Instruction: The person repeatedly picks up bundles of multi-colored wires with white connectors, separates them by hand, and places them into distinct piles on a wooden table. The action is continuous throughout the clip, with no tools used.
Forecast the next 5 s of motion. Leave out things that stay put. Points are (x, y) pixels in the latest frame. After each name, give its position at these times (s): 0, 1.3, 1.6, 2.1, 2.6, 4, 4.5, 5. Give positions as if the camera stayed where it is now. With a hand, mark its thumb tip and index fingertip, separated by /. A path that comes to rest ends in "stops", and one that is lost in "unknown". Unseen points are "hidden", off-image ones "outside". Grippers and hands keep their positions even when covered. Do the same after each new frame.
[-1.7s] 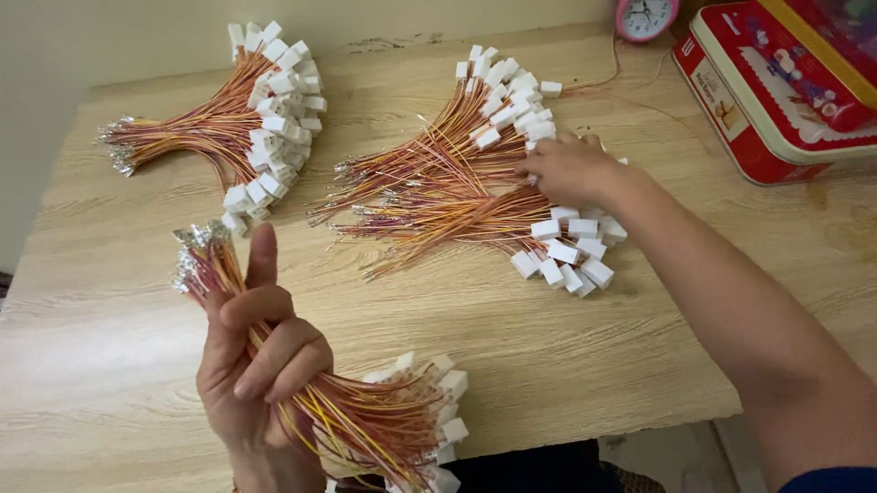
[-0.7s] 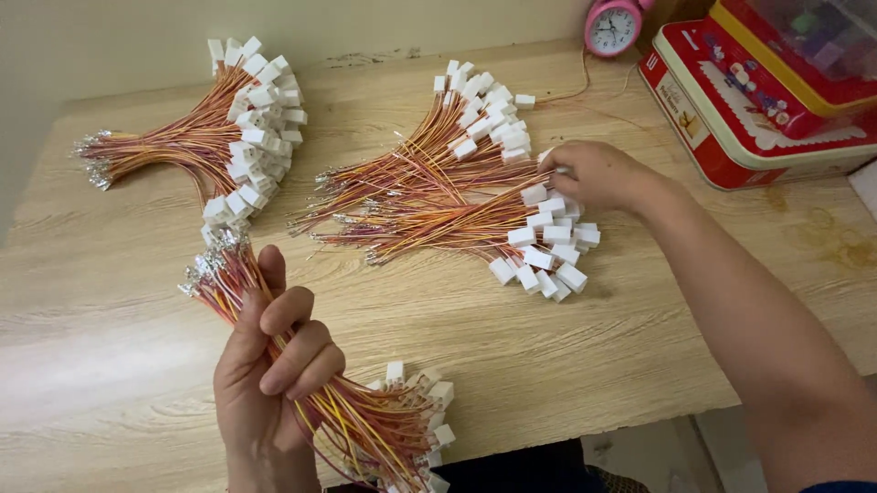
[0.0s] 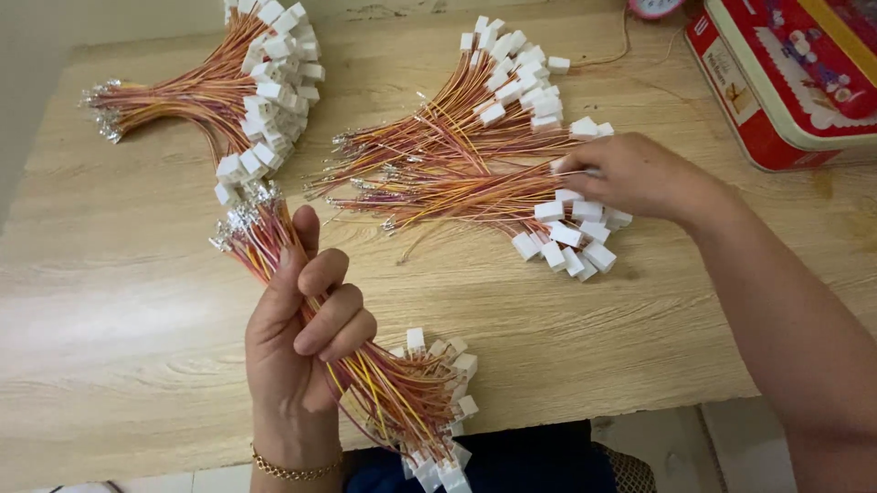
large bundle of colored wires with white connectors: (343, 351) (343, 363) (354, 360) (353, 355) (347, 364) (356, 313) (288, 342) (299, 344)
small bunch of colored wires with white connectors: hidden hidden hidden (486, 207) (443, 110) (446, 319) hidden hidden
left hand: (285, 253)/(304, 208) (295, 280)/(310, 242) (307, 275)/(324, 239) (311, 268)/(327, 232) (301, 276)/(316, 238) (266, 234)/(274, 217) (175, 258)/(206, 252) (202, 255)/(230, 249)
right hand: (566, 183)/(566, 180) (573, 105)/(563, 111) (566, 122)/(568, 129) (516, 217)/(530, 218) (543, 86)/(545, 96) (523, 371)/(487, 328) (558, 179)/(559, 161) (556, 165)/(562, 185)

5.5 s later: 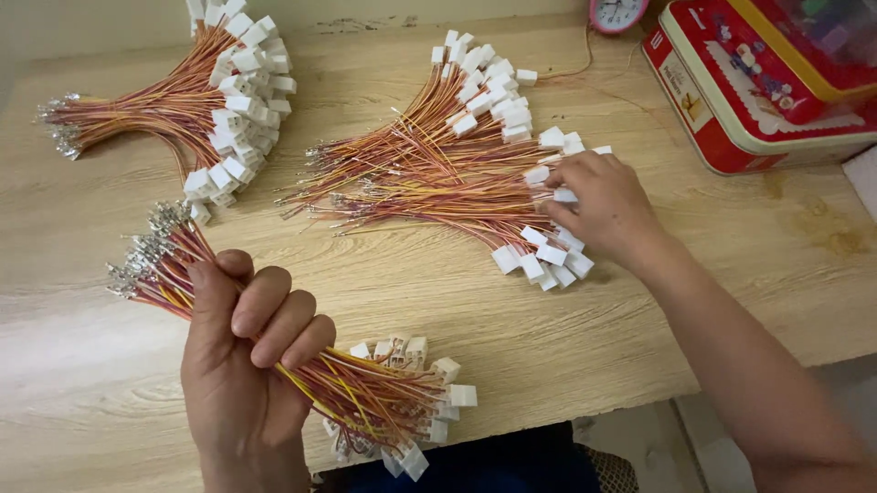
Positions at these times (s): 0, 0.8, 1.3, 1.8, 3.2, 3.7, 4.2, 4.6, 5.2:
large bundle of colored wires with white connectors: (296, 356) (332, 359) (333, 360) (325, 366) (323, 370) (324, 366) (319, 358) (329, 357) (337, 353)
left hand: (196, 270)/(228, 262) (234, 263)/(270, 258) (235, 262)/(269, 256) (227, 273)/(258, 268) (232, 278)/(263, 273) (234, 273)/(265, 268) (224, 269)/(256, 264) (235, 266)/(269, 262) (240, 264)/(274, 257)
right hand: (547, 203)/(550, 185) (545, 202)/(548, 191) (537, 209)/(542, 184) (559, 234)/(555, 228) (466, 287)/(468, 291) (537, 146)/(518, 143) (566, 171)/(534, 142) (555, 177)/(554, 157) (559, 150)/(554, 131)

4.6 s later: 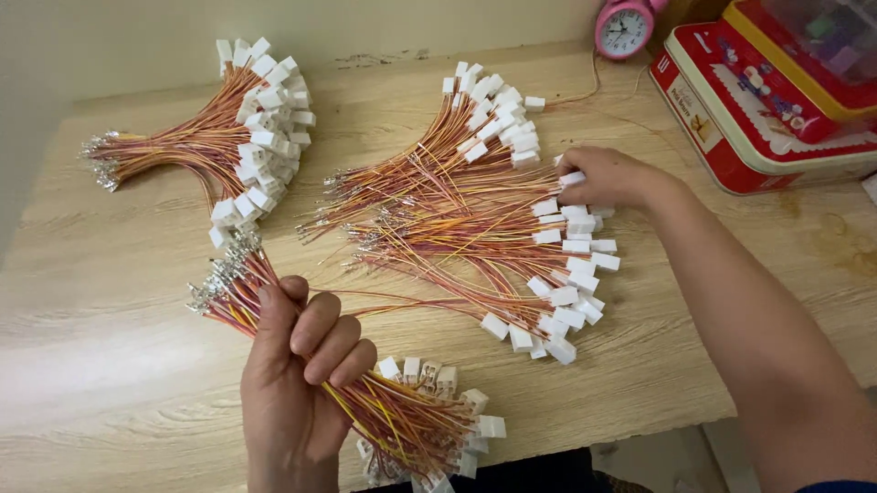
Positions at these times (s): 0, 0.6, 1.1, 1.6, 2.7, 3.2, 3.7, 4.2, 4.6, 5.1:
large bundle of colored wires with white connectors: (345, 378) (353, 374) (360, 371) (358, 372) (332, 424) (398, 340) (367, 338) (344, 369) (309, 382) (318, 388)
small bunch of colored wires with white connectors: (491, 188) (492, 179) (491, 183) (487, 188) (395, 22) (366, 206) (405, 313) (419, 380) hidden hidden
left hand: (261, 292)/(292, 288) (266, 289)/(297, 283) (278, 283)/(309, 277) (274, 289)/(306, 282) (260, 331)/(292, 322) (284, 278)/(354, 233) (265, 273)/(317, 244) (256, 292)/(271, 272) (221, 320)/(254, 301) (242, 322)/(276, 301)
right hand: (567, 200)/(566, 181) (571, 174)/(565, 156) (559, 185)/(547, 158) (560, 189)/(563, 181) outside (449, 158)/(471, 192) (494, 357)/(481, 339) (464, 448)/(464, 400) (554, 197)/(541, 190) (515, 219)/(535, 218)

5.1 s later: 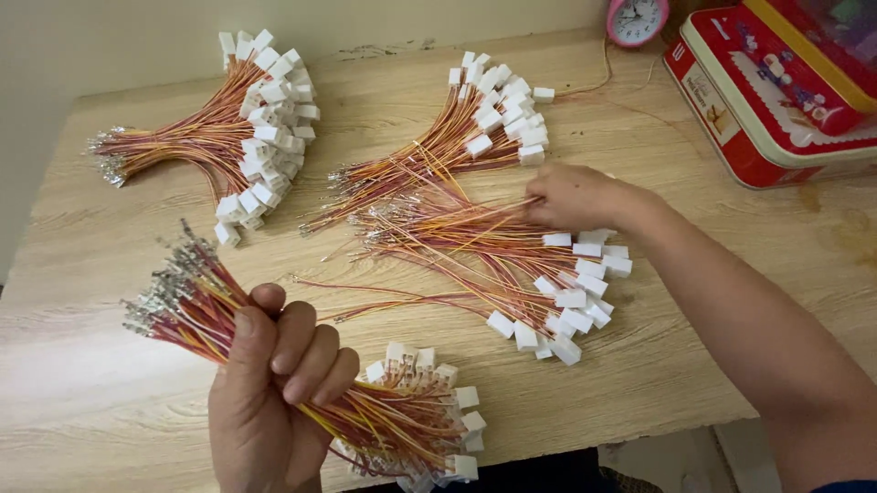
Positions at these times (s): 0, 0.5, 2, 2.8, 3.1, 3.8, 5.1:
large bundle of colored wires with white connectors: (315, 383) (305, 408) (338, 410) (363, 382) (380, 384) (453, 325) (434, 326)
small bunch of colored wires with white connectors: (496, 212) (497, 195) outside (701, 53) (684, 56) (494, 62) outside
left hand: (240, 317)/(273, 296) (238, 329)/(271, 310) (291, 332)/(320, 314) (310, 309)/(340, 296) (337, 302)/(364, 291) (466, 237)/(459, 211) (428, 248)/(430, 226)
right hand: (519, 216)/(539, 215) (527, 193)/(539, 200) outside/(711, 15) (687, 49)/(679, 40) (662, 56)/(647, 51) (461, 85)/(421, 93) outside

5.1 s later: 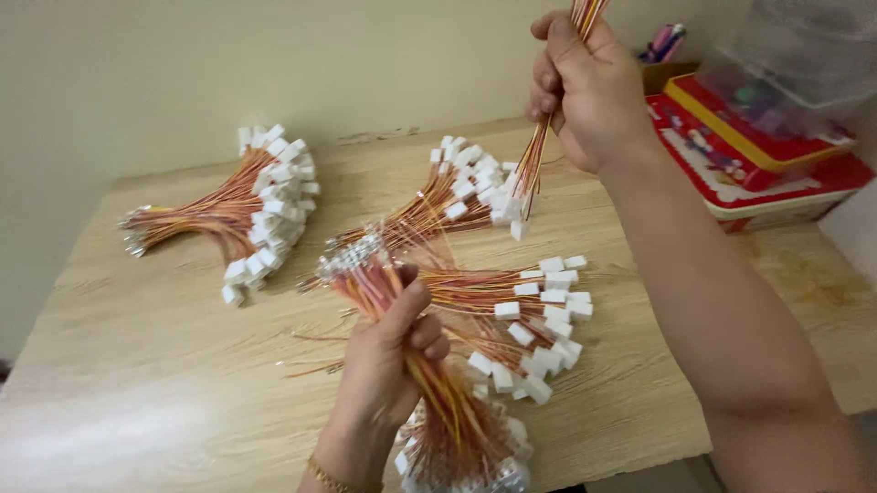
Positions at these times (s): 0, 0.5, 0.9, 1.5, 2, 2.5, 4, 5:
large bundle of colored wires with white connectors: (425, 359) (423, 358) (423, 359) (381, 355) (333, 381) (201, 425) (227, 442) (199, 467)
small bunch of colored wires with white connectors: (559, 75) (590, 123) (593, 114) (434, 251) (358, 342) hidden hidden hidden
left hand: (417, 290)/(418, 272) (419, 295)/(422, 273) (421, 297)/(422, 276) (378, 291)/(389, 299) (320, 318)/(331, 303) (53, 392)/(91, 380) (144, 411)/(191, 393) (119, 439)/(165, 422)
right hand: (562, 21)/(540, 30) (580, 97)/(574, 97) (592, 83)/(580, 83) (403, 242)/(397, 203) (342, 336)/(352, 326) (522, 244)/(520, 245) (459, 347)/(484, 333) (476, 350)/(497, 330)

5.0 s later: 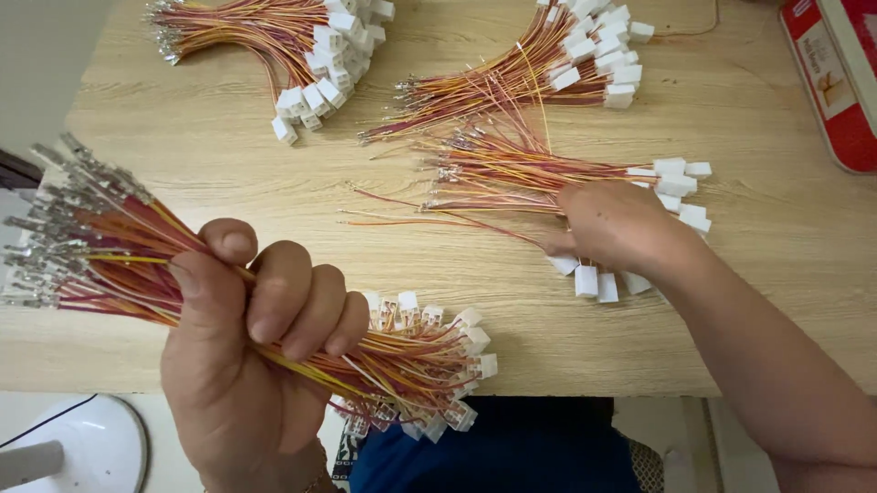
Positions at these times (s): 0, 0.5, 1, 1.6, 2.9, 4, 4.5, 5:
large bundle of colored wires with white connectors: (274, 315) (279, 323) (285, 331) (283, 323) (377, 296) (404, 252) (381, 234) (377, 172)
small bunch of colored wires with white connectors: (548, 205) (620, 90) (497, 212) (537, 90) (543, 45) outside outside (424, 99)
left hand: (180, 261)/(235, 254) (196, 269)/(250, 262) (198, 274)/(255, 266) (192, 276)/(253, 267) (441, 240)/(436, 221) (475, 189)/(445, 224) (411, 115)/(411, 99) (457, 69)/(422, 80)
right hand: (551, 250)/(579, 234) (623, 89)/(608, 113) (494, 213)/(520, 232) (525, 75)/(526, 114) (499, 53)/(487, 35) outside outside (402, 76)/(428, 143)

